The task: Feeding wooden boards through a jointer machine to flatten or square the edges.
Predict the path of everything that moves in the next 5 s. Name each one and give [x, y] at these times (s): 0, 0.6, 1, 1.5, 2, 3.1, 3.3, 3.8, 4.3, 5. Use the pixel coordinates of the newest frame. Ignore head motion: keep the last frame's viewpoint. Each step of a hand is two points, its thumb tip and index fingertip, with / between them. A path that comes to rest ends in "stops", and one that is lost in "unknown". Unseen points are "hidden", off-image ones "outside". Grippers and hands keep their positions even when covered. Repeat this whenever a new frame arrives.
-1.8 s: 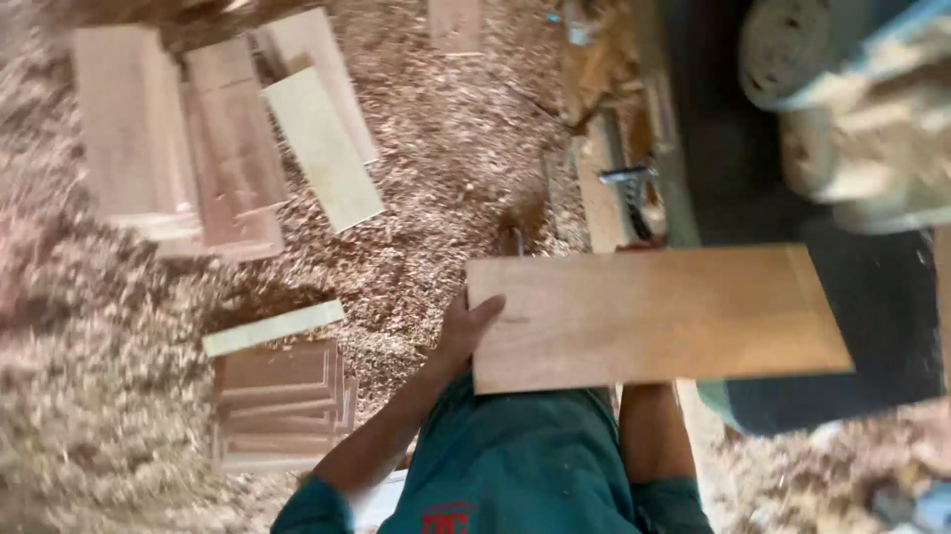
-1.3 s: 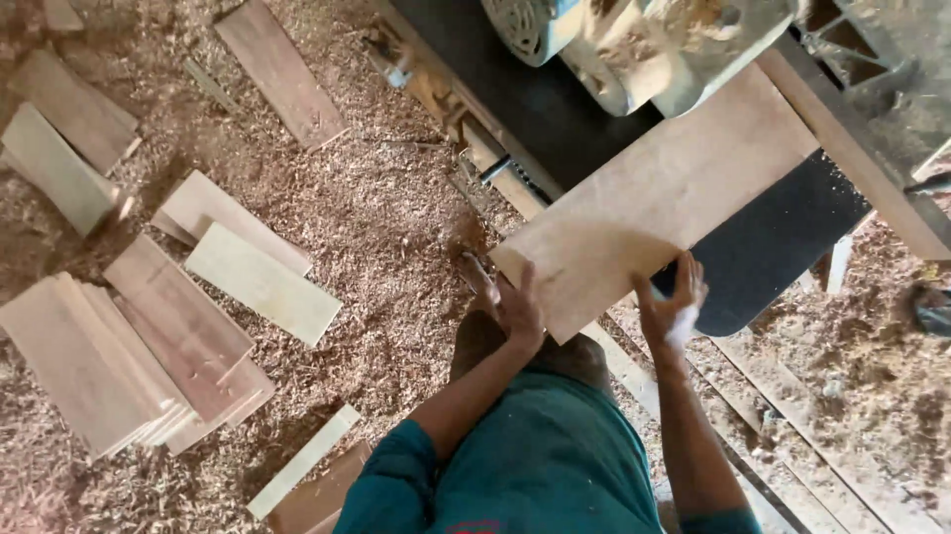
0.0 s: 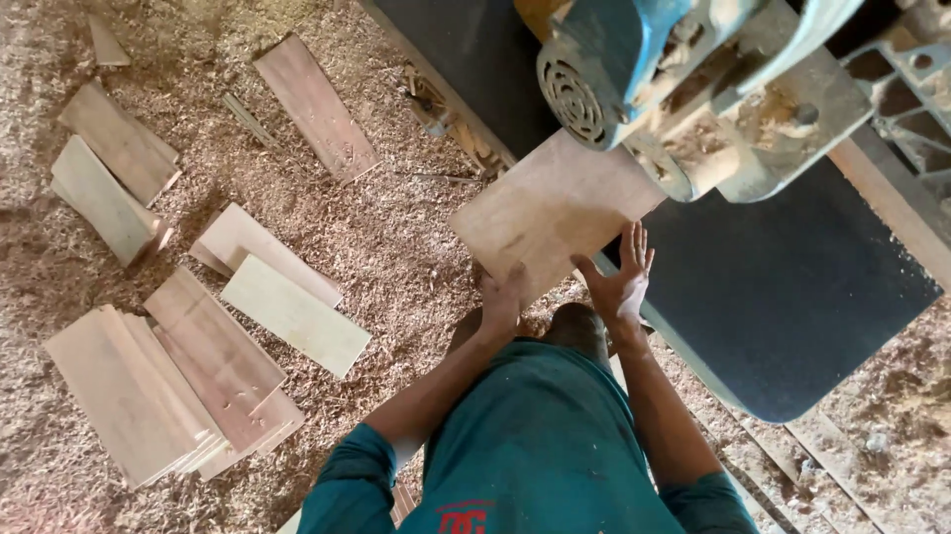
rectangular wooden board with profiled ends: [609, 175] [560, 122] [538, 86] [470, 41] [471, 17] [721, 303] [725, 283] [699, 237] [648, 207] [592, 140]
left hand: [522, 257]/[506, 257] [486, 215]/[476, 222] [470, 171]/[456, 184] [381, 97]/[363, 99] [383, 66]/[379, 62] [576, 359]/[575, 346] [602, 380]/[599, 367] [584, 339]/[574, 330] [545, 295]/[542, 293] [500, 237]/[503, 238]
right hand: [570, 259]/[630, 222] [532, 210]/[591, 171] [509, 175]/[568, 137] [502, 159]/[549, 124] [517, 160]/[543, 135] [710, 353]/[759, 335] [711, 335]/[757, 311] [692, 284]/[739, 260] [589, 293]/[650, 255] [546, 232]/[602, 194]

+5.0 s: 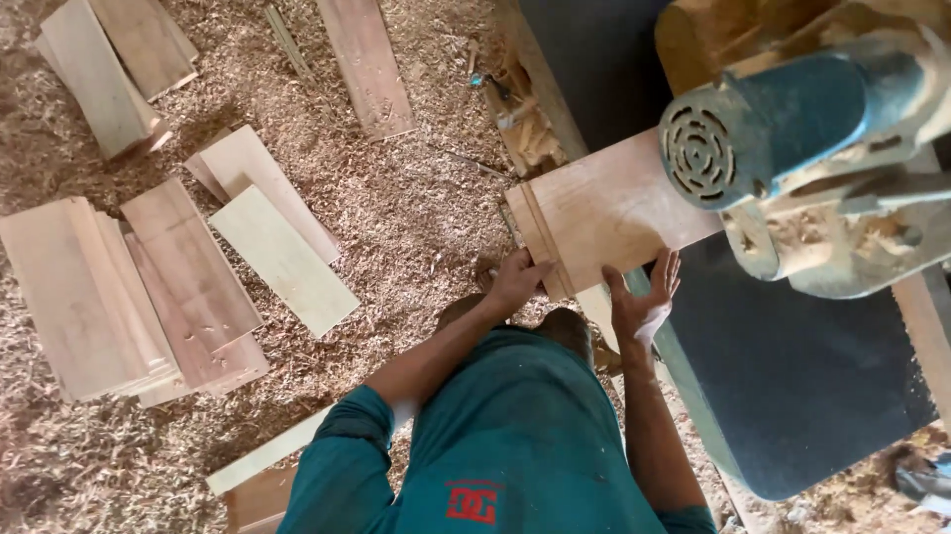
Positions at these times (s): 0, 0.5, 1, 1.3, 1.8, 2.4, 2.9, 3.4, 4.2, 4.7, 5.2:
rectangular wooden board with profiled ends: [676, 193] [655, 130] [609, 72] [594, 30] [575, 31] [515, 308] [744, 427] [752, 343] [715, 255] [670, 216] [660, 160]
left hand: [552, 258]/[552, 259] [544, 208]/[542, 220] [513, 123]/[514, 135] [502, 75]/[496, 88] [499, 83]/[491, 110] [401, 444]/[393, 442] [598, 480]/[618, 474] [601, 393]/[650, 397] [600, 309]/[576, 306] [579, 266]/[557, 256] [556, 217]/[539, 223]
right hand: [601, 267]/[666, 246] [591, 215]/[651, 194] [590, 197]/[631, 169] [589, 197]/[628, 164] [581, 201]/[621, 167] [596, 268]/[550, 265] [715, 448]/[724, 457] [730, 388]/[757, 379] [652, 322]/[716, 306] [634, 275]/[696, 257] [617, 227]/[680, 209]

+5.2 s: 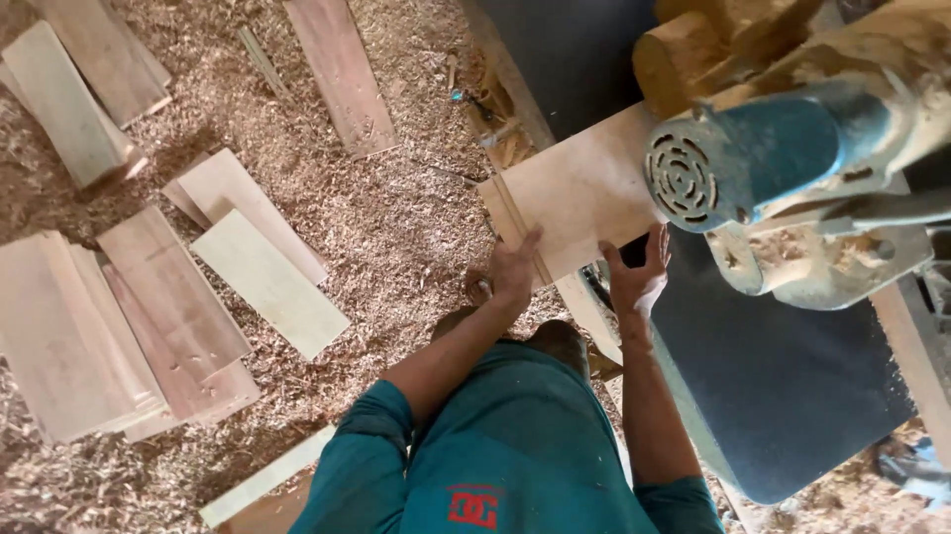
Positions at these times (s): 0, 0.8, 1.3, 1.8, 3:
rectangular wooden board with profiled ends: [639, 175] [591, 87] [573, 55] [585, 225] [837, 349]
left hand: [540, 235]/[523, 240] [471, 71]/[453, 65] [491, 83]/[474, 82] [572, 354]/[561, 335] [795, 387]/[819, 375]
right hand: [600, 242]/[660, 222] [590, 201]/[623, 181] [590, 203]/[620, 183] [641, 346]/[668, 335] [845, 497]/[854, 499]

